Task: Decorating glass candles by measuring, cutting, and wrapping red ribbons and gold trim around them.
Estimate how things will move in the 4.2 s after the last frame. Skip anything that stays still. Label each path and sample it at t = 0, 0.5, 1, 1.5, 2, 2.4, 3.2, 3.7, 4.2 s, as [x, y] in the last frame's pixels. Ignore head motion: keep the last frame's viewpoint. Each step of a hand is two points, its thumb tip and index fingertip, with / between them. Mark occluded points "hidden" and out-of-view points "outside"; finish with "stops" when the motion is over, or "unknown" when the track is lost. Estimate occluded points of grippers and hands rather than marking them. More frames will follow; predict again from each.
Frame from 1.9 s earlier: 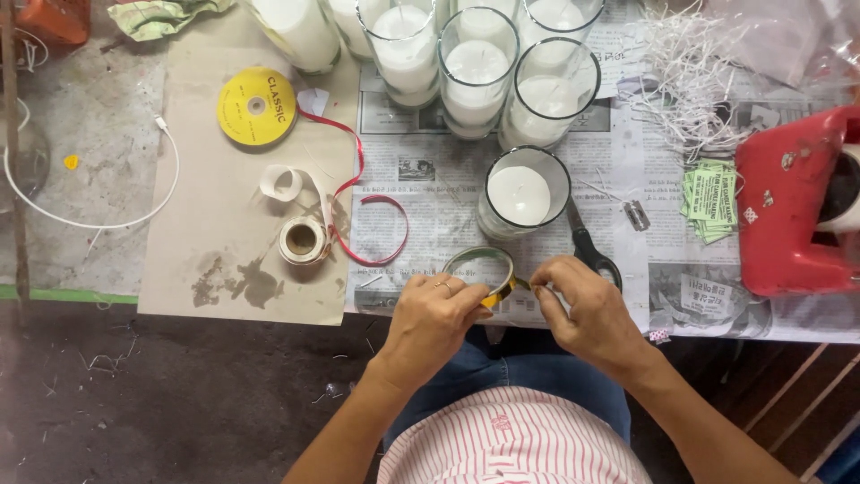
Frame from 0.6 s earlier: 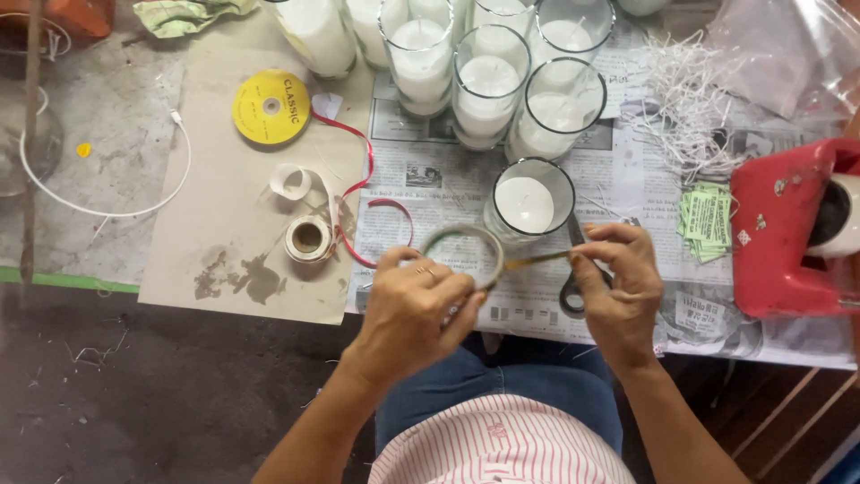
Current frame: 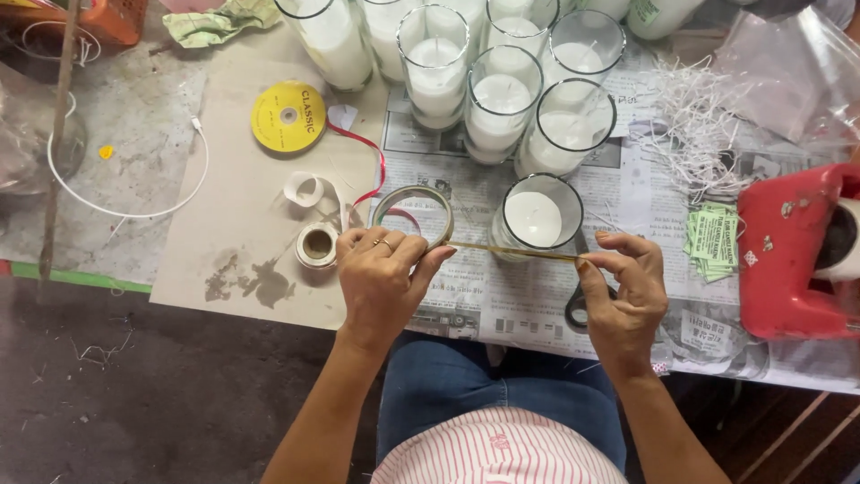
roll of gold trim tape: [413, 221] [419, 219] [424, 216] [425, 215] [427, 214] [427, 219] [441, 181] [462, 198] [448, 237]
white candle in glass: [537, 215] [537, 215] [537, 215] [537, 215] [537, 215] [537, 215] [531, 228] [536, 235] [532, 237]
left hand: [453, 245]/[423, 259] [458, 247]/[430, 256] [463, 242]/[435, 251] [464, 240]/[438, 247] [465, 244]/[441, 248] [464, 248]/[441, 252] [474, 218]/[453, 216] [496, 233]/[469, 232] [498, 258]/[470, 273]
right hand: [581, 260]/[582, 260] [587, 260]/[589, 259] [592, 257]/[592, 257] [589, 243]/[591, 242] [585, 222]/[592, 211] [587, 244]/[583, 226] [512, 268]/[558, 182] [535, 283]/[538, 189] [515, 290]/[567, 188]

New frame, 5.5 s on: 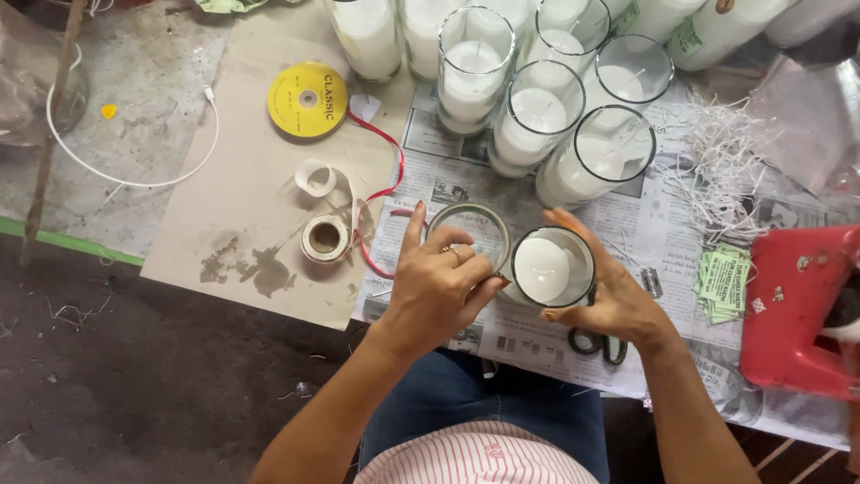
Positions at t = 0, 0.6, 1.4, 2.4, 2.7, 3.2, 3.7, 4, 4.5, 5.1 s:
roll of gold trim tape: [468, 239] [472, 271] [475, 194] [488, 268] [488, 256] [504, 195] [490, 229] [480, 257] [481, 273] [487, 191]
white candle in glass: [548, 268] [552, 264] [551, 268] [571, 270] [569, 269] [563, 272] [559, 277] [560, 271] [560, 272] [555, 280]
left hand: [506, 276]/[482, 277] [519, 296]/[497, 305] [496, 237]/[475, 232] [535, 296]/[510, 304] [532, 290]/[502, 296] [523, 237]/[500, 227] [522, 272]/[499, 266] [529, 294]/[502, 295] [527, 303]/[503, 310] [506, 237]/[490, 227]
right hand: [543, 325]/[557, 211] [522, 314]/[582, 221] [513, 295]/[592, 235] [557, 326]/[600, 218] [519, 288]/[610, 244] [525, 307]/[597, 240] [538, 328]/[591, 217] [548, 322]/[583, 232] [523, 294]/[610, 245] [530, 316]/[597, 241]

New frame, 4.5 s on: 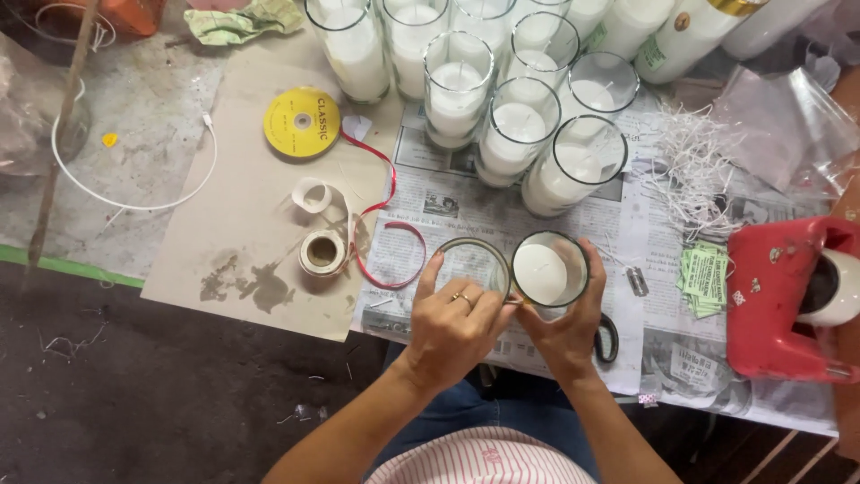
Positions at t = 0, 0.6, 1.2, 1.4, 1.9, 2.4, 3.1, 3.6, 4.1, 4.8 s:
roll of gold trim tape: [470, 273] [473, 196] [498, 208] [483, 233] [478, 266] [456, 210] [506, 210] [477, 254] [480, 259] [489, 196]
left hand: [515, 299]/[493, 307] [493, 239]/[478, 230] [513, 251]/[497, 239] [515, 275]/[494, 269] [523, 293]/[500, 299] [466, 254]/[453, 245] [512, 246]/[502, 237] [515, 288]/[497, 291] [518, 286]/[497, 291] [494, 237]/[483, 230]
right hand: [513, 295]/[590, 242] [520, 315]/[579, 240] [521, 317]/[587, 245] [544, 330]/[552, 234] [520, 322]/[590, 247] [517, 304]/[593, 255] [527, 328]/[556, 235] [574, 314]/[540, 232] [506, 308]/[589, 249] [515, 313]/[581, 253]

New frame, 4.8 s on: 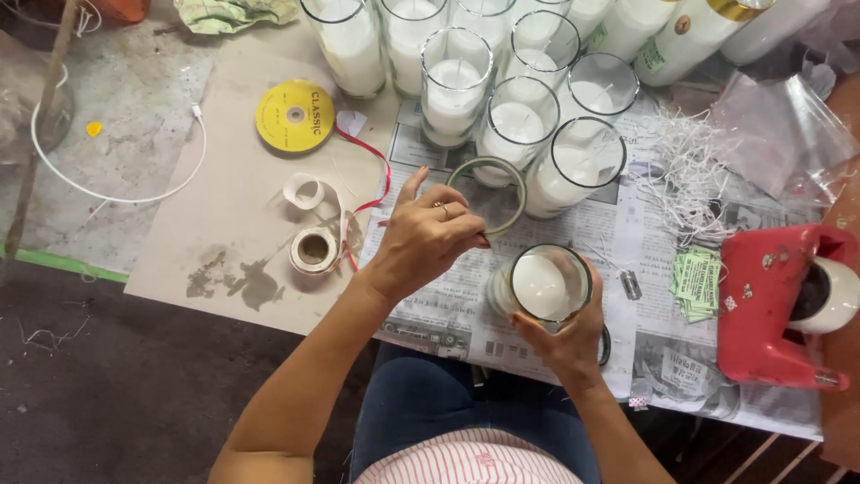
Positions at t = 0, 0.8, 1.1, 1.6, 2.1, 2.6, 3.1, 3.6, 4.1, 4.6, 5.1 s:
roll of gold trim tape: [485, 196] [484, 220] [459, 274] [460, 274] [449, 204] [491, 209] [479, 230] [454, 273] [457, 247] [470, 229] [466, 237]
black-handled scissors: [603, 343] [603, 343] [603, 343] [603, 343] [603, 343] [603, 343] [603, 343] [603, 343] [603, 343] [603, 343] [582, 307]
left hand: [490, 239]/[478, 231] [502, 259]/[491, 254] [510, 301]/[487, 311] [507, 300]/[485, 310] [463, 245]/[449, 239] [498, 247]/[490, 240] [496, 268]/[478, 261] [503, 304]/[477, 311] [480, 291]/[455, 287] [502, 276]/[471, 270] [500, 280]/[459, 285]
right hand: [508, 315]/[577, 256] [526, 332]/[568, 241] [562, 315]/[531, 231] [502, 313]/[573, 248] [504, 313]/[569, 255] [514, 338]/[551, 251] [508, 337]/[571, 257] [531, 339]/[557, 229] [501, 318]/[572, 251] [510, 329]/[576, 256] [580, 338]/[593, 307]

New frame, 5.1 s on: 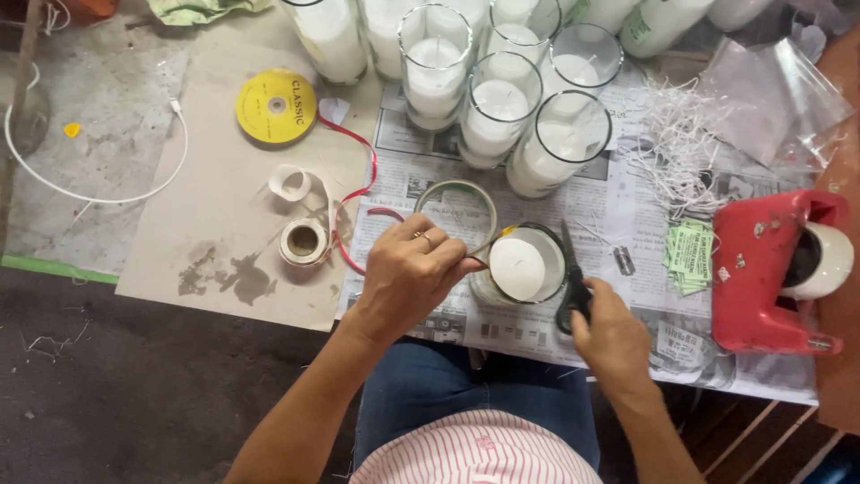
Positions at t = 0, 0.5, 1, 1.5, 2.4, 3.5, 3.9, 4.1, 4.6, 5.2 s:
roll of gold trim tape: [454, 218] [459, 219] [459, 216] [431, 201] [414, 202] stops
white candle in glass: [523, 266] [523, 266] [523, 266] [523, 266] [529, 265] [520, 246] [522, 248] [520, 249] [529, 248] [536, 244]
black-handled scissors: [574, 282] [608, 291] [504, 264] [563, 260] [578, 276] stops
strip of clear tape: hidden hidden hidden hidden hidden [819, 316] [835, 304] [844, 331] [721, 378] [576, 310]
left hand: [488, 258]/[447, 266] [453, 258]/[448, 267] [454, 247]/[442, 265] [432, 232]/[427, 242] [513, 316]/[483, 256] [529, 300]/[486, 216] [529, 298]/[487, 218] [526, 295]/[486, 220] [531, 296]/[506, 216] [476, 291]/[467, 245]
right hand: [575, 315]/[587, 284] [694, 356]/[650, 274] [584, 286]/[607, 275] [615, 215]/[615, 246] [526, 344]/[548, 298] [822, 316]/[813, 317] [838, 312]/[844, 311] outside [738, 369]/[743, 372] [591, 316]/[576, 327]

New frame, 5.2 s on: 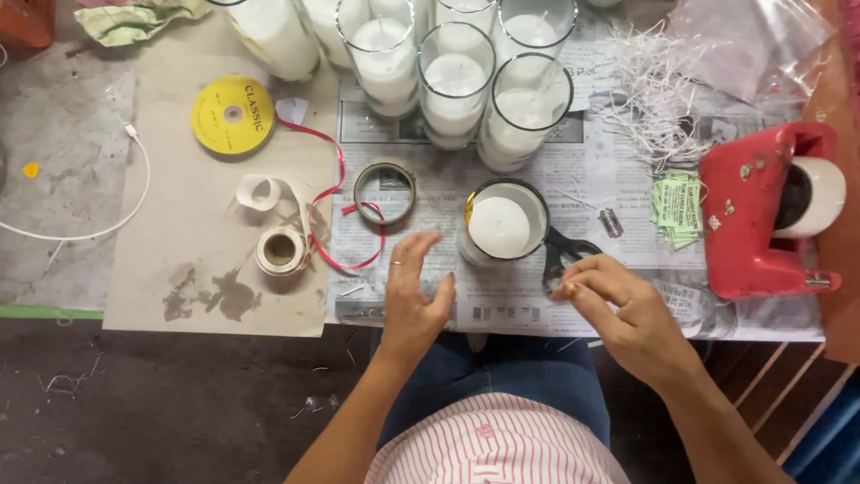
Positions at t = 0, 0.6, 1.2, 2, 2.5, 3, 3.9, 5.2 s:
strip of clear tape: [556, 284] [529, 292] [509, 308] [506, 286] [503, 267] [503, 259] [511, 254] hidden
left hand: [456, 276]/[439, 232] [505, 307]/[503, 309] [491, 305]/[490, 304] [473, 284]/[466, 277] [470, 260]/[462, 254] [472, 248]/[465, 241] [471, 233]/[460, 229] [497, 237]/[491, 252]
right hand: [572, 289]/[559, 302] [555, 276]/[537, 276] [595, 298]/[521, 295] [536, 290]/[537, 286] [537, 273]/[540, 268] [536, 262]/[539, 259] [549, 244]/[559, 232] [518, 248]/[522, 253]

